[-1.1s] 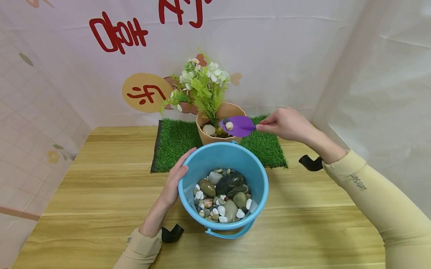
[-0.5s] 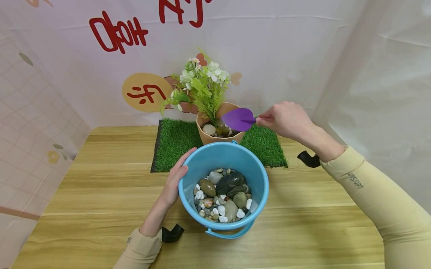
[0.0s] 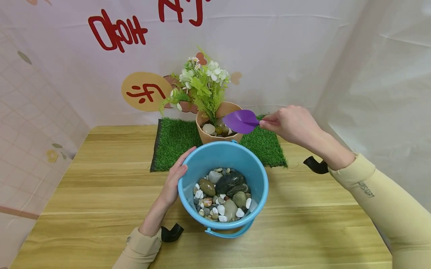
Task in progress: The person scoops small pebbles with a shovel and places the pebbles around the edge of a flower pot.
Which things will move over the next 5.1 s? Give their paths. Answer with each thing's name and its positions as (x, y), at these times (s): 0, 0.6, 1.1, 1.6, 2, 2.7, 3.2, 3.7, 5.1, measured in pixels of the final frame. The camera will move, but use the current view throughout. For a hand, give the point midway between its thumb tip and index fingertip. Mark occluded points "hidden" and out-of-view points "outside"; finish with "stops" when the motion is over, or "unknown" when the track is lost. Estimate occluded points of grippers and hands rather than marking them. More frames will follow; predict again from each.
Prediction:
purple shovel with pink handle: (250, 123) (247, 134) (241, 164) (239, 185) (231, 187) (230, 186) (230, 188) (230, 189) (224, 193)
scoop of orange and beige pebbles: (207, 202) (207, 202) (207, 202) (207, 202) (207, 202) (207, 202) (207, 202) (207, 202) (198, 204)
right hand: (263, 125) (262, 137) (256, 168) (255, 189) (251, 187) (244, 185) (244, 188) (244, 188) (235, 194)

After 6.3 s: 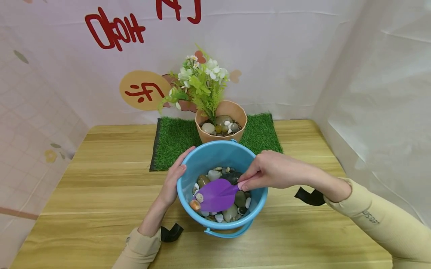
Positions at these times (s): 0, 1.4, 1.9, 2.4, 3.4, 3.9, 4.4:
purple shovel with pink handle: (228, 192) (246, 140) (246, 126) (242, 120) (246, 132) (237, 159) (233, 179)
scoop of orange and beige pebbles: (197, 203) (218, 136) (221, 125) hidden hidden hidden hidden
right hand: (241, 191) (261, 143) (258, 127) (254, 121) (262, 133) (250, 161) (247, 180)

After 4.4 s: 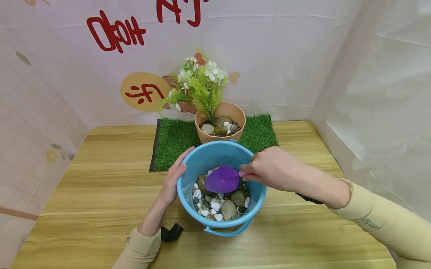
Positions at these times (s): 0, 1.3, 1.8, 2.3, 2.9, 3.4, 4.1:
purple shovel with pink handle: (232, 178) (225, 194) (226, 195) (226, 197) (228, 193) (227, 187) (238, 167)
scoop of white and gray pebbles: (215, 205) (212, 209) (210, 207) (213, 210) (208, 205) (207, 196) (215, 172)
right hand: (245, 180) (240, 195) (240, 194) (237, 194) (240, 190) (241, 185) (253, 167)

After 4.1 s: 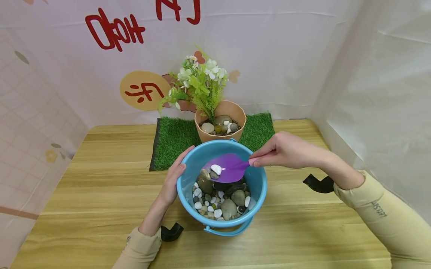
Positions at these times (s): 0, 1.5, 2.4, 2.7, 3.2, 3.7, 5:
purple shovel with pink handle: (238, 167) (251, 121) (254, 114) (256, 115) (261, 121) (265, 133) (281, 169)
scoop of white and gray pebbles: (215, 171) (232, 121) hidden hidden hidden hidden hidden
right hand: (253, 166) (264, 123) (267, 114) (269, 115) (274, 126) (279, 137) (292, 175)

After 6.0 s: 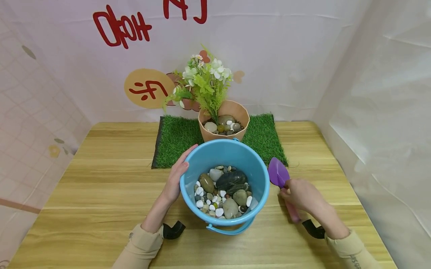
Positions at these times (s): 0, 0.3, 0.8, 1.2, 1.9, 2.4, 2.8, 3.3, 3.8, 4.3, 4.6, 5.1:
peach flower pot with white flowers: (224, 120) (224, 120) (224, 120) (224, 120) (224, 120) (224, 120) (223, 120) (223, 120) (225, 119) (210, 116) (194, 117) hidden
right hand: (286, 196) (285, 198) (282, 193) (275, 170) (257, 132) (250, 117) (247, 113) (245, 113) (244, 113) (229, 106) (214, 105) unknown

